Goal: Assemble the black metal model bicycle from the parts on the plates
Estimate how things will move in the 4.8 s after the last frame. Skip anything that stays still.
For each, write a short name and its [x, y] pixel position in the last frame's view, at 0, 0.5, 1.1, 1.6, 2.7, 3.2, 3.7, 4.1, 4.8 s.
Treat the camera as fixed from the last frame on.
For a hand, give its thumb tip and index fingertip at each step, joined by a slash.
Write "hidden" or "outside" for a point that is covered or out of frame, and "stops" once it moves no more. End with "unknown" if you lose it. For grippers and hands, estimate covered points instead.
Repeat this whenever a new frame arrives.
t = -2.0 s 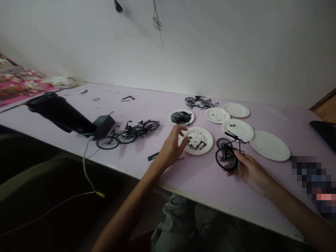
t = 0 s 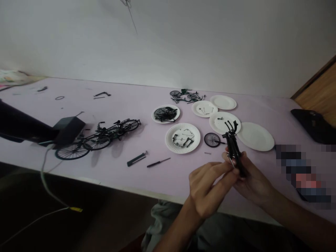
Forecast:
partly assembled black model bicycle: [234, 151] [229, 150] [227, 149] [226, 148] [222, 146] [221, 148] [226, 160] [232, 185] [226, 183]
left hand: [228, 179]/[237, 175] [227, 175]/[234, 174] [229, 178]/[235, 174] [223, 172]/[229, 170] [214, 163]/[208, 162] [217, 169]/[201, 161] [205, 175]/[201, 165] [193, 183]/[199, 177] [196, 180]/[204, 174]
right hand: [239, 153]/[230, 161] [236, 150]/[229, 160] [236, 150]/[227, 158] [231, 148]/[226, 155] [220, 149]/[220, 147] [219, 153]/[219, 149] [218, 165]/[213, 163] [224, 172]/[215, 178] [212, 171]/[209, 161]

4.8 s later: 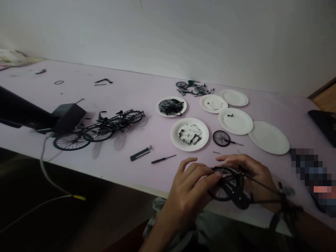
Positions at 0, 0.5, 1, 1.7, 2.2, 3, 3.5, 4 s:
partly assembled black model bicycle: [247, 192] [237, 185] [225, 173] [225, 175] [229, 175] [233, 178] [234, 178] [237, 175]
left hand: [210, 183]/[220, 178] [205, 180]/[214, 173] [212, 176]/[216, 176] [203, 174]/[209, 174] [204, 187]/[213, 182] [212, 197]/[223, 191] [213, 194]/[225, 194] [213, 188]/[228, 184]
right hand: [228, 174]/[224, 163] [225, 169]/[221, 159] [222, 180]/[215, 171] [219, 178]/[216, 181] [227, 180]/[218, 173] [232, 185]/[223, 183] [232, 188]/[219, 181] [231, 189]/[221, 177]

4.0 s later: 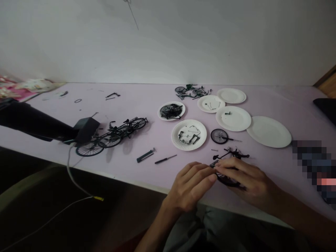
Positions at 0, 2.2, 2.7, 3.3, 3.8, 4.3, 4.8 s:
partly assembled black model bicycle: [229, 168] [213, 169] [217, 161] [213, 149] [211, 139] [212, 134] [214, 134]
right hand: [225, 182]/[215, 171] [228, 170]/[225, 160] [224, 162]/[223, 153] [218, 153]/[214, 150] [217, 150]/[213, 145] [214, 143]/[212, 136] [221, 132]/[216, 135]

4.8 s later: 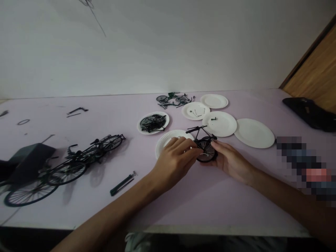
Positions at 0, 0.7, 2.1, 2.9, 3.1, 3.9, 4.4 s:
partly assembled black model bicycle: [204, 145] [204, 144] [204, 148] [204, 148] [203, 148] [202, 150] [203, 155]
left hand: [199, 154]/[202, 153] [198, 153]/[201, 153] [198, 156]/[201, 158] [197, 156]/[203, 159] [197, 158]/[202, 160] [197, 157]/[203, 158] [197, 164]/[206, 157]
right hand: [210, 142]/[206, 145] [210, 145]/[206, 145] [207, 152]/[202, 148] [207, 153]/[202, 148] [207, 154]/[202, 149] [205, 155]/[202, 149] [205, 159]/[202, 150]

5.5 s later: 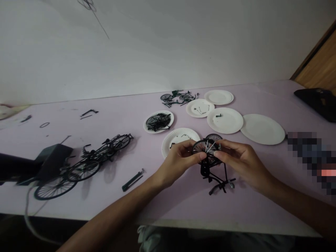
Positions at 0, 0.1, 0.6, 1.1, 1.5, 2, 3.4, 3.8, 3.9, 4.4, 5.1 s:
partly assembled black model bicycle: [211, 165] [212, 166] [209, 174] [208, 173] [210, 174] [210, 174] [211, 174] [207, 177] [208, 185] [194, 200] [205, 175]
right hand: [213, 152]/[208, 147] [213, 151]/[207, 147] [209, 154]/[206, 153] [209, 153]/[205, 153] [210, 154]/[206, 153] [210, 155]/[206, 157] [209, 152]/[207, 152] [215, 167]/[212, 155] [218, 187]/[212, 177] [214, 206]/[201, 188] [207, 189]/[201, 179]

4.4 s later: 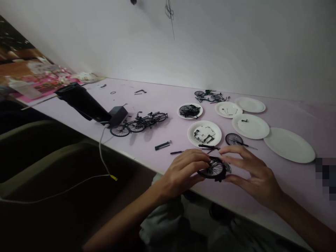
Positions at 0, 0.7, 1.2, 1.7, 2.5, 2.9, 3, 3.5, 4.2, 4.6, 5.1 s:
partly assembled black model bicycle: [213, 165] [223, 156] [229, 144] [237, 139] [238, 138] [239, 135] [241, 134] stops
left hand: [208, 177]/[211, 167] [211, 173]/[215, 174] unknown
right hand: [225, 176]/[223, 156] [223, 165]/[217, 160] [227, 152]/[226, 145] [231, 147]/[230, 144] [233, 145]/[231, 141] [234, 141]/[233, 137] [236, 139]/[234, 136] [237, 140]/[238, 138] [237, 140]/[234, 140] stops

